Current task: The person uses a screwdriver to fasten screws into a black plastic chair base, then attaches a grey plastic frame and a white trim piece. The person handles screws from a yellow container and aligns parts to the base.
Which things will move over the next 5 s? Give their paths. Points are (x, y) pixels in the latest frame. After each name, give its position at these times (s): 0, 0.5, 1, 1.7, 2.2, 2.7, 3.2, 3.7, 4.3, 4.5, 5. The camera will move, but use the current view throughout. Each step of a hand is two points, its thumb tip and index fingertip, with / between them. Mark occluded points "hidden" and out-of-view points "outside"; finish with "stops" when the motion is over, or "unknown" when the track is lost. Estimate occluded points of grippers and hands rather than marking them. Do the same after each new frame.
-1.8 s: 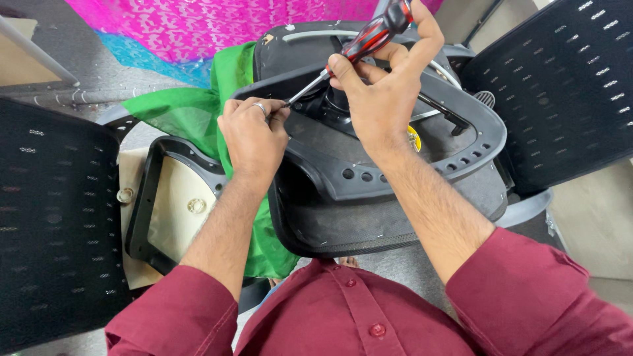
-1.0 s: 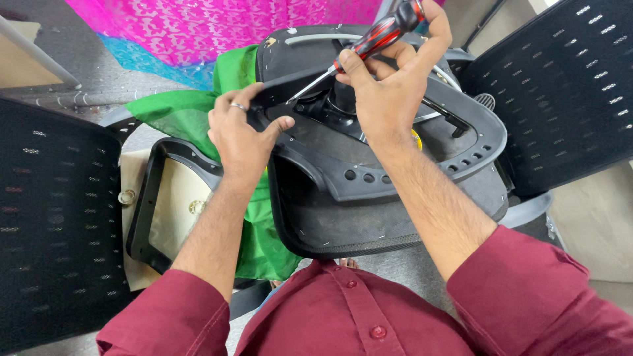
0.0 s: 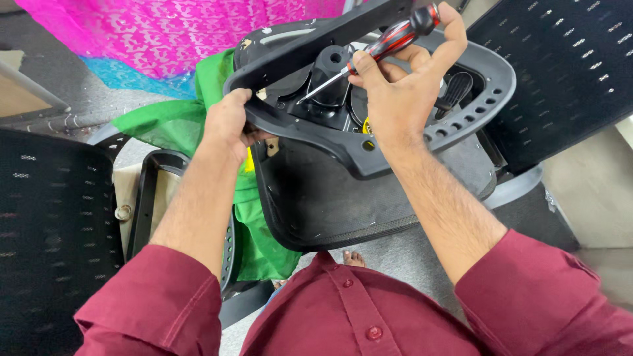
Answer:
red and black screwdriver: (381, 47) (423, 53) (456, 60) (418, 76) (355, 98) (341, 94) (323, 98) (322, 95) (328, 97) (340, 84) (371, 76)
grey plastic armrest frame: (371, 97) (385, 79) (419, 86) (410, 116) (405, 117) (400, 111) (399, 110) (400, 113) (404, 111) (401, 112) (411, 114)
left hand: (247, 90)/(258, 96) (270, 88)/(279, 95) (296, 111)/(306, 114) (318, 159)/(323, 158) (313, 162)/(315, 166) (316, 161)/(316, 160) (319, 160)/(317, 158) (321, 159)/(319, 159) (316, 159)/(316, 160) (314, 160)/(313, 160) (320, 147)/(308, 142)
right hand: (362, 56)/(441, 13) (407, 61)/(493, 32) (439, 66)/(532, 45) (399, 95)/(470, 43) (341, 122)/(388, 65) (329, 121)/(366, 64) (315, 125)/(343, 67) (313, 123)/(336, 57) (321, 120)/(350, 61) (329, 110)/(368, 48) (356, 96)/(421, 28)

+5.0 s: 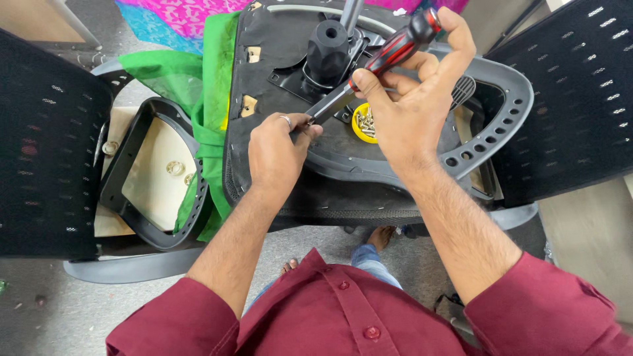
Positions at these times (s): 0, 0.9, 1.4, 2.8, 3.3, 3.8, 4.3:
red and black screwdriver: (382, 61) (387, 58) (382, 56) (376, 68) (362, 77) (347, 81) (331, 85)
left hand: (318, 127)/(307, 120) (307, 119)/(305, 110) (305, 121)/(301, 112) (295, 129)/(293, 127) (303, 120)/(302, 122) (303, 114)/(302, 126) (302, 115)/(301, 126)
right hand: (363, 79)/(442, 21) (370, 63)/(449, 22) (357, 69)/(435, 18) (352, 85)/(433, 33) (333, 98)/(399, 47) (321, 105)/(375, 53) (311, 110)/(353, 49)

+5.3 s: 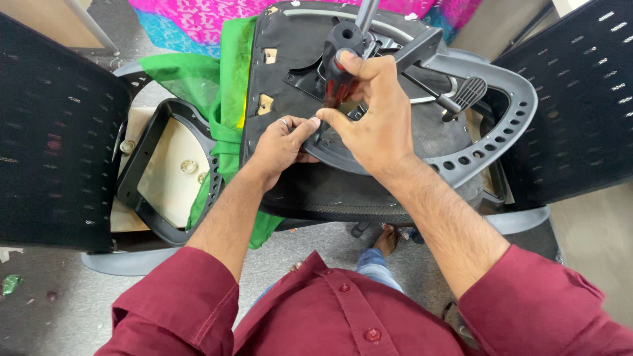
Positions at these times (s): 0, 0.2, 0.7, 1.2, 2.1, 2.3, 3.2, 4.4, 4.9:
red and black screwdriver: (336, 87) (333, 85) (328, 82) (322, 82) (326, 79) (330, 80) (336, 80) (331, 92) (332, 84)
right hand: (321, 111)/(348, 61) (324, 104)/(344, 61) (315, 92)/(335, 63) (311, 99)/(326, 62) (308, 93)/(336, 59) (315, 96)/(346, 62) (326, 97)/(350, 59) (315, 108)/(332, 72) (313, 104)/(340, 65)

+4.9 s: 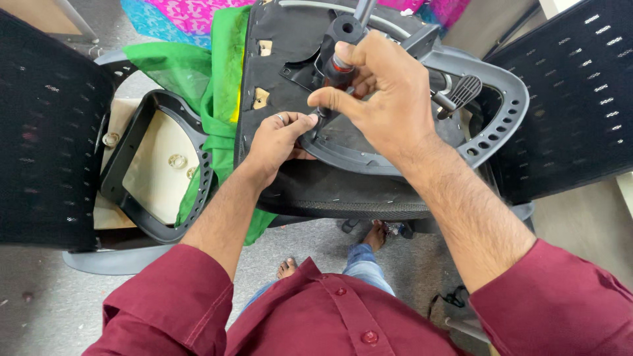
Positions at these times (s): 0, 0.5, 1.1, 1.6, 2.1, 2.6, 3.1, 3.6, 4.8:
red and black screwdriver: (335, 79) (333, 83) (350, 81) (331, 87) (326, 92) (329, 98) (331, 85) (335, 77) (340, 82)
left hand: (312, 117)/(315, 127) (310, 116)/(313, 124) (311, 115)/(315, 126) (310, 116)/(315, 126) (309, 116)/(314, 126) (310, 117)/(313, 126) (310, 114)/(315, 124) (311, 114)/(294, 119) (312, 115)/(295, 118)
right hand: (315, 99)/(344, 59) (315, 99)/(345, 71) (332, 101)/(365, 64) (334, 99)/(345, 70) (322, 109)/(332, 70) (316, 108)/(338, 79) (328, 104)/(343, 63) (327, 92)/(354, 54) (327, 100)/(352, 61)

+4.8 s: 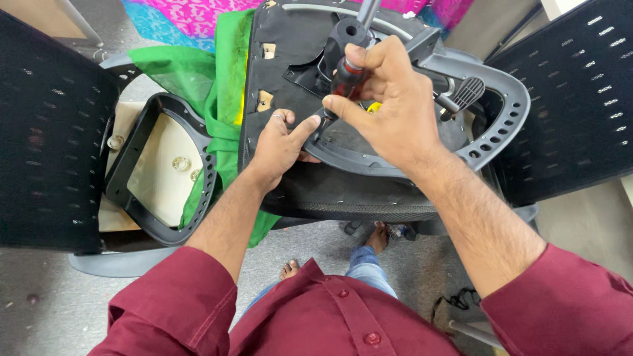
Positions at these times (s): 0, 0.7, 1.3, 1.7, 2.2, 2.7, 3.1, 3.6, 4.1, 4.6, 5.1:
red and black screwdriver: (343, 83) (404, 79) (335, 95) (322, 93) (302, 98) (303, 98) (310, 99) (318, 90) (311, 94) (327, 77) (332, 86)
right hand: (330, 101)/(355, 62) (399, 81)/(449, 48) (330, 106)/(351, 69) (322, 106)/(320, 62) (301, 111)/(301, 83) (295, 119)/(306, 85) (326, 99)/(313, 65) (334, 93)/(328, 60) (317, 116)/(319, 73) (324, 93)/(343, 52) (332, 103)/(350, 50)

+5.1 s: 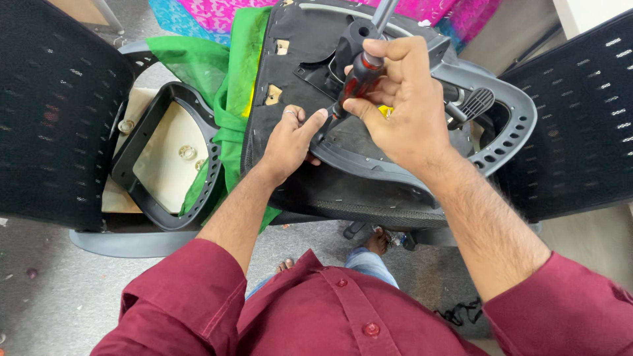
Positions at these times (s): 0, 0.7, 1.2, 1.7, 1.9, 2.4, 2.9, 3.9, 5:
red and black screwdriver: (353, 87) (353, 88) (351, 87) (375, 76) (390, 90) hidden hidden hidden hidden
right hand: (351, 104)/(375, 53) (338, 108)/(365, 62) (342, 103)/(369, 70) (361, 90)/(403, 56) (372, 85)/(376, 67) (328, 141)/(331, 139) (328, 144)/(330, 139) (325, 146)/(334, 149) (327, 147)/(332, 151)

